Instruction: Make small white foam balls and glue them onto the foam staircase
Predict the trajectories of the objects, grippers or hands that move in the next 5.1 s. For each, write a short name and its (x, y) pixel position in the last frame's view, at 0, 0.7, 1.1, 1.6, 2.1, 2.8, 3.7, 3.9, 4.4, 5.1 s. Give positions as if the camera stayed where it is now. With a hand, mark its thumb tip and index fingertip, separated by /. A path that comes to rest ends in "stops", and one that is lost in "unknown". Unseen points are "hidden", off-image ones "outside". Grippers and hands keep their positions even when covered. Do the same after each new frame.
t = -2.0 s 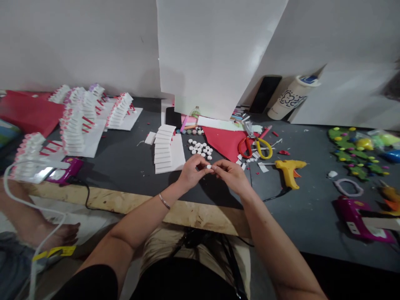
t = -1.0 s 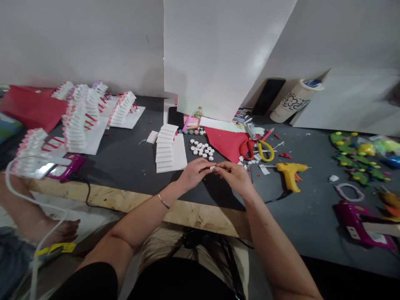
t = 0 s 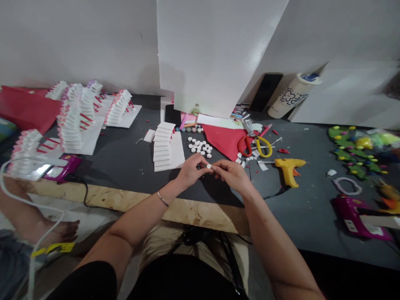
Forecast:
small white foam ball: (209, 166) (210, 165) (209, 162) (209, 162) (209, 162) (210, 163) (210, 161) (210, 162) (210, 161) (204, 156)
left hand: (215, 169)/(206, 169) (211, 167)/(215, 163) (211, 165)/(213, 162) (211, 164)/(212, 161) (213, 164)/(212, 161) (211, 165)/(214, 160) (212, 164)/(213, 161) (213, 165)/(212, 162) (213, 164)/(213, 160) (209, 159)/(206, 157)
right hand: (211, 167)/(210, 172) (212, 164)/(211, 168) (212, 163)/(213, 168) (213, 161)/(212, 162) (213, 163)/(211, 165) (213, 163)/(212, 164) (213, 161)/(213, 162) (213, 161)/(212, 162) (213, 160)/(212, 160) (215, 159)/(214, 162)

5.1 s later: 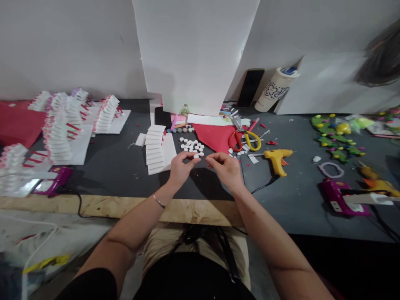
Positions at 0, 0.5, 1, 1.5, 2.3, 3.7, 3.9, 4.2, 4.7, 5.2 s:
small white foam ball: (196, 156) (200, 160) (202, 159) (202, 159) (189, 149) stops
yellow hot glue gun: (277, 158) (277, 158) (277, 158) (277, 158) (276, 155) (214, 160) stops
left hand: (201, 159)/(198, 156) (205, 163)/(202, 160) (207, 164)/(206, 156) (204, 161)/(205, 157) (191, 152)/(191, 148) stops
right hand: (206, 158)/(206, 160) (204, 160)/(203, 161) (204, 159)/(205, 161) (205, 158)/(205, 159) (266, 161)/(281, 160) (207, 166)/(209, 171) (207, 167)/(209, 172) stops

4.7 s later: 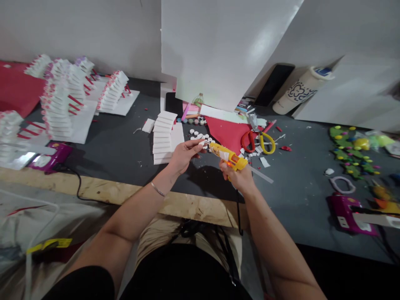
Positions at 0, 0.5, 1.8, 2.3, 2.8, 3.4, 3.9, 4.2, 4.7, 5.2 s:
small white foam ball: (202, 143) (202, 143) (202, 143) (202, 144) (203, 146) (202, 148) (203, 152) (205, 156) stops
yellow hot glue gun: (229, 157) (229, 158) (232, 157) (237, 154) (280, 146) (281, 155) (284, 156) (286, 156) (287, 160) (291, 161)
left hand: (205, 146)/(205, 141) (205, 146)/(205, 141) (204, 145)/(205, 141) (205, 146)/(206, 142) (207, 149)/(206, 144) (207, 153)/(202, 147) (210, 156)/(202, 153) (210, 158)/(204, 157) stops
right hand: (219, 163)/(221, 168) (217, 164)/(222, 169) (219, 163)/(224, 168) (224, 159)/(227, 165) (258, 149)/(261, 161) (261, 157)/(271, 163) (261, 158)/(272, 161) (263, 160)/(275, 161) (266, 162)/(278, 164) (271, 164)/(285, 164)

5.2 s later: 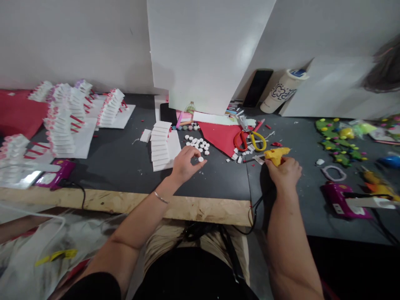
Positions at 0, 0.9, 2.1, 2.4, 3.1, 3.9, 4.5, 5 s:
small white foam ball: (201, 159) (196, 154) (195, 155) (188, 149) (189, 150) hidden hidden hidden
left hand: (204, 160)/(198, 160) (198, 155)/(195, 155) (200, 156)/(194, 156) (190, 151)/(186, 150) (192, 152)/(192, 147) (190, 157)/(192, 147) (183, 145)/(182, 151) (180, 143)/(179, 146)
right hand: (266, 161)/(278, 159) (279, 155)/(285, 151) (209, 163)/(209, 151) unknown

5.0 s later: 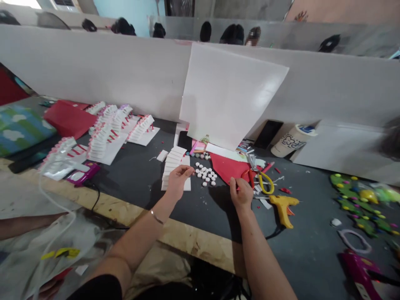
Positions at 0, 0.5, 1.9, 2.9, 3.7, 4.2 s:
yellow hot glue gun: (283, 208) (283, 208) (283, 208) (283, 208) (283, 208) (285, 198)
white foam staircase: (174, 166) (174, 166) (175, 188) (177, 183) (176, 177) (176, 177)
left hand: (194, 168)/(192, 171) (183, 192)/(190, 192) (159, 164)/(163, 160) (174, 198)/(162, 175) (205, 184)/(209, 177) (207, 184)/(207, 178)
right hand: (232, 178)/(231, 187) (191, 192)/(188, 191) (183, 214)/(178, 200) (216, 189)/(213, 186) (232, 187)/(230, 189) (268, 203)/(268, 199)

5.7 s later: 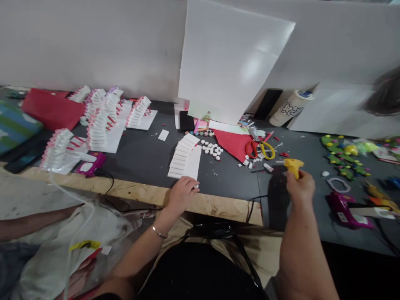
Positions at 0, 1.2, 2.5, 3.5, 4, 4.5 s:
yellow hot glue gun: (293, 167) (230, 160) hidden (222, 179) stops
small white foam ball: (196, 186) (168, 163) (186, 168) (195, 162) stops
left hand: (198, 188)/(200, 185) (170, 166)/(168, 164) (197, 168)/(193, 164) (197, 164)/(195, 162) stops
right hand: (287, 171)/(289, 171) (229, 165)/(220, 167) unknown

